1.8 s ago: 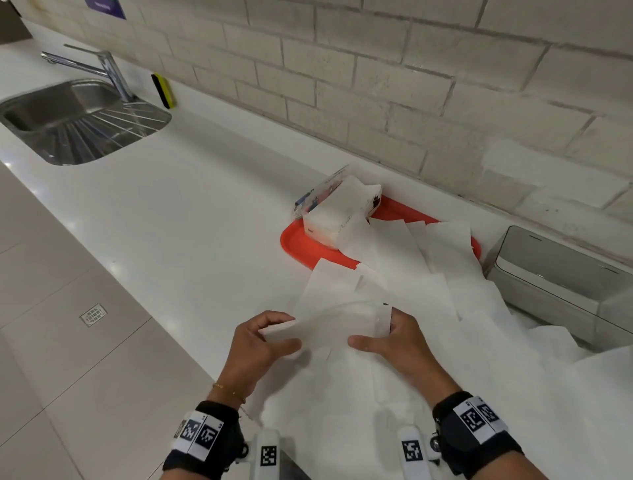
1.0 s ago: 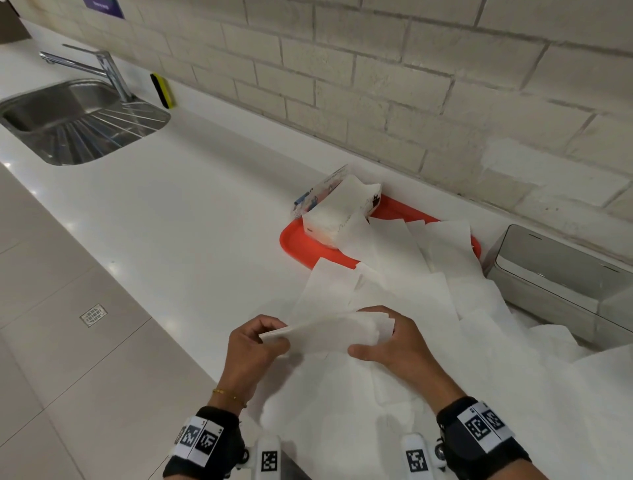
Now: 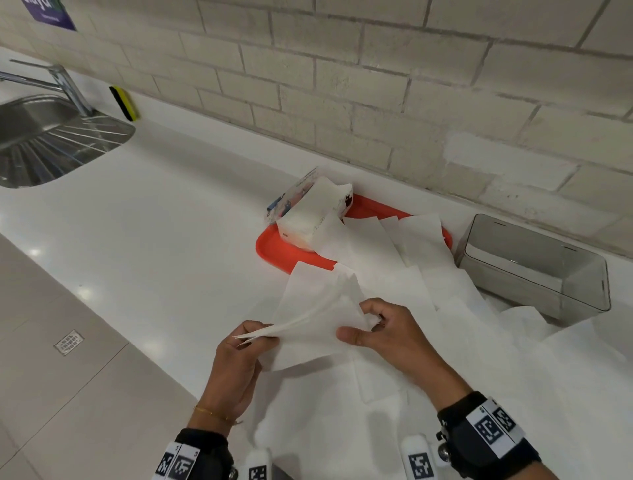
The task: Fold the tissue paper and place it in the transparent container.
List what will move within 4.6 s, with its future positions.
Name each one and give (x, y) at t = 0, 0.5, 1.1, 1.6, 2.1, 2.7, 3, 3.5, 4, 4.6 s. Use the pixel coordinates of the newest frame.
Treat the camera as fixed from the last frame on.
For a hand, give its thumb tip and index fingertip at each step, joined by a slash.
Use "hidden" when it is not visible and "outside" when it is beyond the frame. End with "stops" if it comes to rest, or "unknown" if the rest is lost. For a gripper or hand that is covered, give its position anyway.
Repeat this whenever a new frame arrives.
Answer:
folded white tissue stack: (309, 323) (322, 335) (330, 355) (335, 341) (335, 356) (328, 358) (322, 366) (334, 366) (335, 356) (329, 345)
left hand: (275, 342)/(272, 337) (307, 376)/(314, 341) (328, 296)/(371, 321) (309, 288)/(349, 289) (340, 316)/(370, 323) (303, 295)/(364, 311) (300, 298)/(357, 315) (322, 304)/(358, 301) (331, 311)/(369, 319) (317, 322)/(347, 325)
right hand: (339, 335)/(347, 317) (345, 318)/(354, 304) (360, 303)/(358, 295) (356, 315)/(355, 305) (348, 298)/(352, 286) (356, 306)/(358, 288) (389, 388)/(391, 381) (344, 319)/(336, 294) (344, 313)/(346, 298) (352, 303)/(356, 292)

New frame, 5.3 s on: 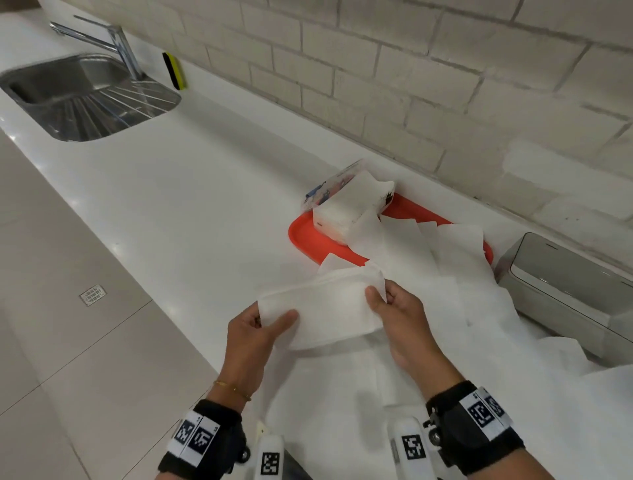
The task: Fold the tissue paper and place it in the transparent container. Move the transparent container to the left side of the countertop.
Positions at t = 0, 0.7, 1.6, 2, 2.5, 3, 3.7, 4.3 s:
transparent plastic container: (572, 297) (572, 297) (572, 297) (572, 297) (572, 297) (572, 297) (572, 297) (599, 297)
folded white tissue stack: (321, 310) (319, 321) (319, 318) (315, 310) (358, 314) outside (629, 292) (257, 346)
folded white tissue stack: (334, 267) (334, 267) (334, 267) (334, 267) (334, 267) (334, 267) (334, 267) (325, 295)
left hand: (295, 316)/(290, 303) (298, 335)/(292, 316) (293, 325)/(300, 313) (296, 317)/(297, 304) (331, 305)/(330, 303) (349, 321)/(335, 298) (353, 323)/(310, 295) (334, 288)/(326, 295)
right hand: (367, 291)/(365, 279) (334, 337)/(346, 311) (332, 329)/(339, 315) (337, 316)/(338, 303) (413, 297)/(445, 319) outside (601, 312)/(611, 307) (590, 324)/(570, 324)

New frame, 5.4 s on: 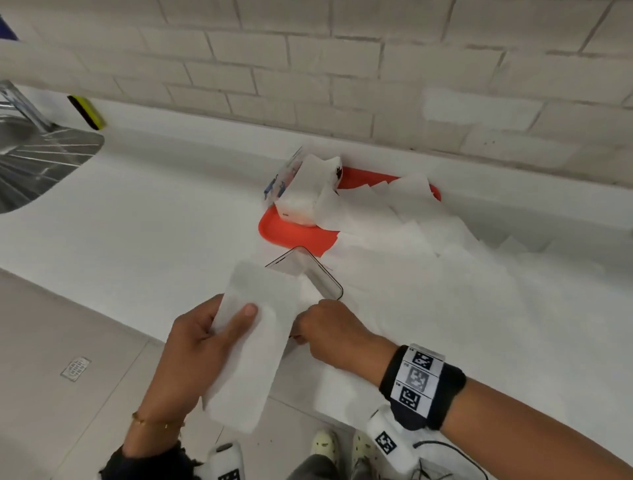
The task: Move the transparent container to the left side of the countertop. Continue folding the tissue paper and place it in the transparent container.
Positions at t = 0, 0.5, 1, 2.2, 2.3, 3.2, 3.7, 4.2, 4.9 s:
transparent plastic container: (287, 294) (260, 312) stops
folded white tissue stack: (252, 341) (317, 359) (319, 389) (408, 303) (400, 304) (311, 301) (322, 311) (375, 328) (312, 351)
left hand: (253, 308)/(255, 320) (315, 335)/(308, 360) (331, 358)/(310, 374) (373, 273)/(397, 273) (369, 275)/(399, 283) (300, 281)/(310, 284) (310, 295)/(319, 297) (366, 316)/(369, 298) (298, 333)/(306, 327)
right hand: (321, 330)/(300, 335) (404, 411)/(378, 354) (396, 396)/(378, 353) (431, 268)/(436, 279) (423, 273)/(428, 283) (404, 360)/(386, 326) (388, 359)/(393, 349) (396, 297)/(386, 291) (411, 322)/(439, 293)

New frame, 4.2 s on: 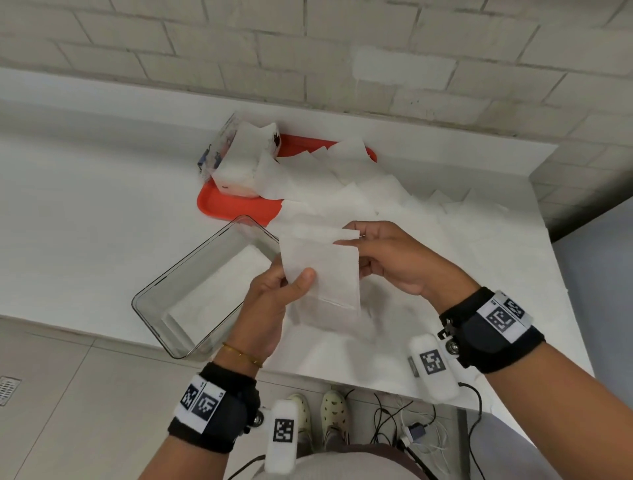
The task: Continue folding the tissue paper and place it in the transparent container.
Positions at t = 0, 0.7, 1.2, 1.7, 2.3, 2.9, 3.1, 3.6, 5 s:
folded white tissue stack: (321, 281) (263, 312) (308, 361) (340, 298) (403, 277) (376, 248) (383, 274) (345, 310) (321, 297)
left hand: (312, 270)/(314, 255) (247, 297)/(254, 289) (303, 327)/(299, 319) (316, 267)/(329, 257) (382, 262)/(384, 258) (344, 227)/(329, 204) (349, 271)/(333, 236) (319, 328)/(314, 315) (304, 304)/(299, 298)
right hand: (337, 249)/(328, 245) (357, 276)/(380, 246) (356, 258)/(345, 242) (372, 231)/(374, 231) (401, 246)/(415, 242) (385, 297)/(374, 264) (403, 291)/(402, 280) (369, 308)/(369, 295) (337, 291)/(339, 283)

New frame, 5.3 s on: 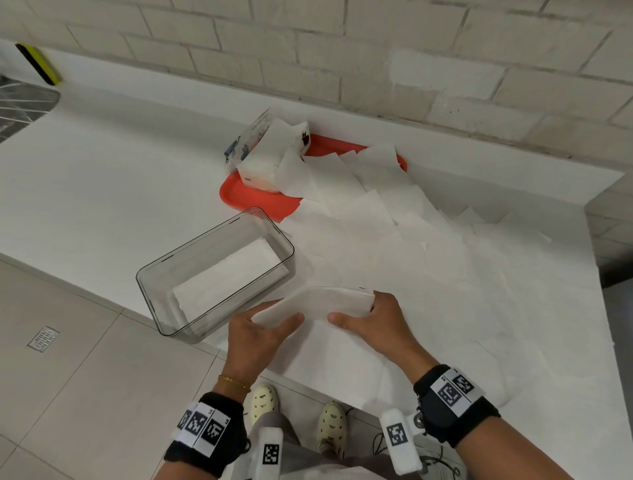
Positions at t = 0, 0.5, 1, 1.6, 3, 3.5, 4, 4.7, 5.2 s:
folded white tissue stack: (315, 306) (313, 298) (275, 285) (203, 254) (220, 245) (321, 291) (323, 300) (276, 276) (208, 271)
left hand: (301, 316)/(290, 302) (295, 307)/(289, 306) (230, 286)/(242, 301) (161, 257)/(179, 271) (184, 249)/(199, 237) (298, 300)/(298, 289) (309, 312)/(301, 302) (238, 275)/(248, 291) (178, 283)/(168, 268)
right hand: (328, 318)/(340, 302) (333, 294)/(339, 289) (316, 255)/(309, 228) (262, 225)/(256, 200) (274, 233)/(270, 215) (351, 292)/(350, 286) (340, 301)/(346, 290) (315, 255)/(308, 253) (248, 241)/(253, 231)

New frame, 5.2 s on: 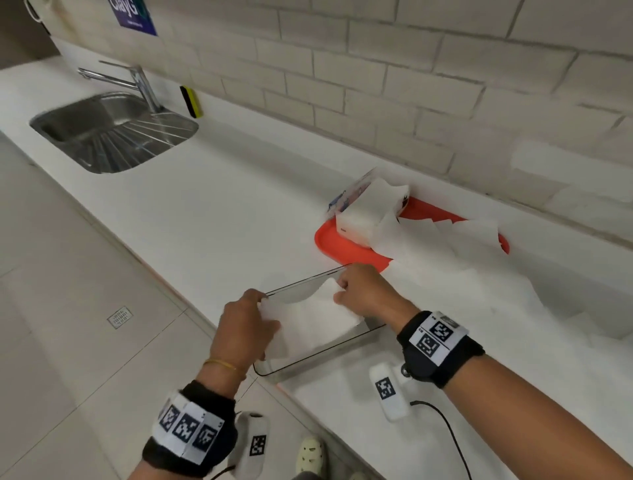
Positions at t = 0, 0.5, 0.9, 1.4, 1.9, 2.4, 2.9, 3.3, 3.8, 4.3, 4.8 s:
white tissue sheets: hidden hidden hidden hidden (468, 399) (468, 395) (527, 429) (560, 456) (463, 366) (446, 435) (423, 447)
single white tissue sheet: hidden hidden hidden hidden hidden hidden hidden hidden (510, 418) (520, 433) outside
left hand: (274, 322)/(269, 306) (273, 329)/(272, 310) (313, 324)/(312, 305) (388, 323)/(392, 319) (504, 403)/(460, 358) (477, 394)/(467, 381) (520, 427)/(501, 413) (560, 429)/(559, 412) (456, 361)/(461, 317) (443, 432)/(440, 412) (449, 399)/(465, 395)
right hand: (342, 296)/(353, 291) (356, 304)/(347, 300) (351, 304)/(344, 286) (508, 430)/(530, 389) (520, 466)/(547, 415) (565, 470)/(617, 443) (588, 456)/(604, 454) (599, 465)/(587, 449) (517, 458)/(566, 449) (503, 468)/(571, 457) (554, 478)/(590, 425)

